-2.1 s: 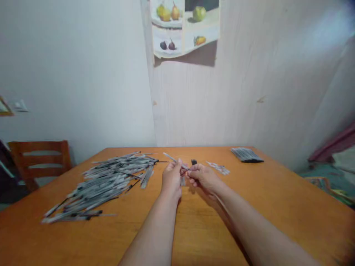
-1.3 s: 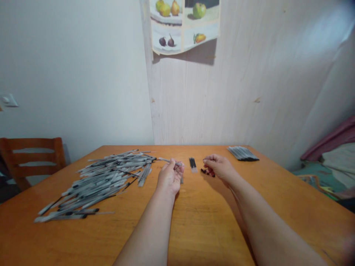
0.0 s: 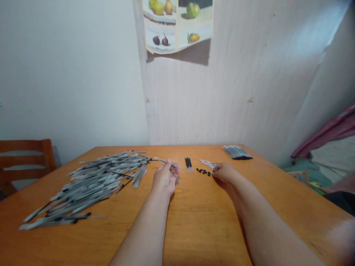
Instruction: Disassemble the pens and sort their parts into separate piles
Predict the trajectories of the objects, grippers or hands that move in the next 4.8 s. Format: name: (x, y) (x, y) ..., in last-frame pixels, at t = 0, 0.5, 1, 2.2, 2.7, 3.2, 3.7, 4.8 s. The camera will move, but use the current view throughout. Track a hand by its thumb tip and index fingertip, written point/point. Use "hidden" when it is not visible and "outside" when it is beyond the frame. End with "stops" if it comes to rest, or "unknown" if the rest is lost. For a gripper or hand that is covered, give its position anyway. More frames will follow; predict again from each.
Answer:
translucent pen barrel: (166, 163) (168, 162) (169, 162) (154, 163) (154, 162) (155, 163) (156, 164) (159, 172)
black ink refill: hidden hidden (183, 170) (192, 160) (190, 164) stops
left hand: (170, 160)/(171, 163) (172, 160)/(173, 164) (174, 160)/(174, 165) (154, 155)/(157, 162) (155, 155)/(158, 163) (156, 155)/(159, 163) (158, 155)/(161, 163) (161, 176)/(160, 180)
right hand: (216, 177)/(216, 177) (195, 166)/(196, 168) (186, 172)/(187, 175) (199, 167)/(200, 170) (195, 169)/(197, 172) (194, 169)/(196, 172) (193, 169)/(196, 173) (190, 168)/(192, 173)

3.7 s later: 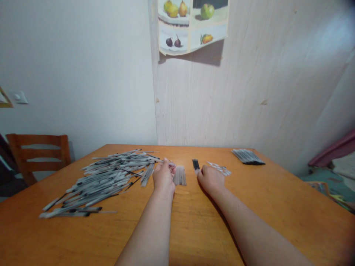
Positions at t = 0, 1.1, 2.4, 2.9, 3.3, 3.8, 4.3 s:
translucent pen barrel: (165, 163) (166, 172) (169, 174) stops
left hand: (167, 155)/(169, 163) (169, 176)/(167, 180) (164, 176)/(168, 178) (164, 176)/(167, 178) (165, 176)/(168, 176) (162, 172)/(165, 170) unknown
right hand: (202, 171)/(204, 175) (198, 170)/(200, 176) (199, 169)/(200, 175) (198, 169)/(200, 175) (198, 167)/(199, 174) (195, 169)/(197, 176) (193, 169)/(195, 178)

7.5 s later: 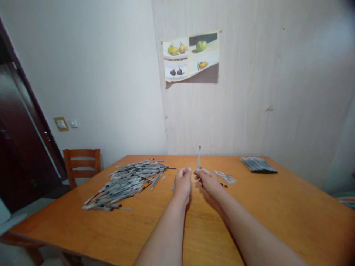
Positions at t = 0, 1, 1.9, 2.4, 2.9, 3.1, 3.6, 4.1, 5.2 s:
translucent pen barrel: (199, 160) (181, 166) (167, 167) (170, 168) (173, 169) (173, 169) (176, 169) (186, 165) (185, 166)
clear pen cap: (198, 171) (185, 176) (183, 183) (227, 164) (240, 176) (240, 177) hidden hidden hidden
small black pen tip: hidden hidden (175, 175) (178, 178) (181, 179) (181, 179) (183, 180) (188, 157) (197, 171)
right hand: (196, 171)/(196, 177) (183, 177)/(186, 188) (181, 186)/(182, 191) (225, 165)/(225, 167) (239, 177)/(240, 178) (240, 180)/(240, 178) (242, 178)/(244, 173) (219, 164)/(217, 166) (197, 169)/(195, 173)

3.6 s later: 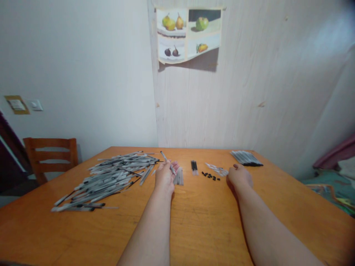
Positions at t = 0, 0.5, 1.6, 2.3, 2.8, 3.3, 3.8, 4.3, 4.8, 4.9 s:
translucent pen barrel: (168, 163) (180, 158) (178, 159) (178, 160) (178, 160) (177, 161) stops
small black pen tip: (175, 174) (182, 150) (191, 165) (188, 168) stops
left hand: (169, 161)/(171, 161) (182, 162)/(183, 162) (183, 159)/(184, 160) (181, 158)/(181, 162) (181, 159)/(181, 163) (181, 159)/(180, 164) stops
right hand: (232, 170)/(234, 166) (213, 157)/(210, 159) (191, 163)/(190, 167) (188, 166)/(190, 171) (188, 167)/(189, 171) (186, 169)/(190, 172) (186, 168)/(189, 173) (186, 169)/(189, 172) stops

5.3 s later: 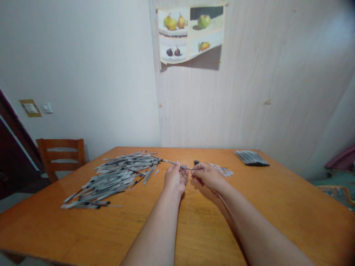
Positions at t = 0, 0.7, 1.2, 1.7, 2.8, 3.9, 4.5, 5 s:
translucent pen barrel: (175, 164) (174, 164) (174, 164) (174, 164) (174, 164) (177, 164) (167, 164) (161, 166)
small black pen tip: (192, 169) (222, 174) (221, 177) hidden (222, 178) hidden hidden hidden
black ink refill: (189, 169) (187, 168) (187, 169) (187, 169) (187, 170) (189, 171) (186, 170) (201, 162)
left hand: (178, 162)/(179, 165) (177, 161)/(177, 164) (177, 161)/(177, 164) (178, 161)/(177, 165) (177, 161)/(177, 165) (180, 161)/(181, 166) (169, 160)/(170, 163) (162, 161)/(163, 164)
right hand: (192, 173)/(194, 173) (223, 174)/(225, 177) (223, 178)/(224, 181) unknown

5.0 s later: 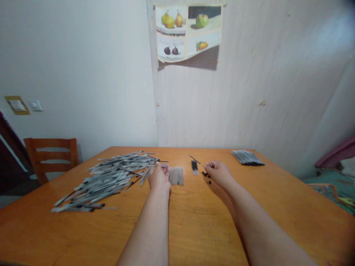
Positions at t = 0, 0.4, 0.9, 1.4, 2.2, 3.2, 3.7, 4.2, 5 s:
translucent pen barrel: (158, 166) (159, 166) (161, 165) (161, 165) (162, 161) (165, 175) stops
black ink refill: (198, 162) (199, 166) (198, 169) (199, 170) (201, 168) (201, 168) (201, 168) (201, 168) (198, 167)
left hand: (159, 161)/(160, 165) (161, 161)/(163, 164) (163, 161)/(164, 164) (164, 160)/(166, 163) (166, 162)/(169, 166) (164, 176)/(164, 179) unknown

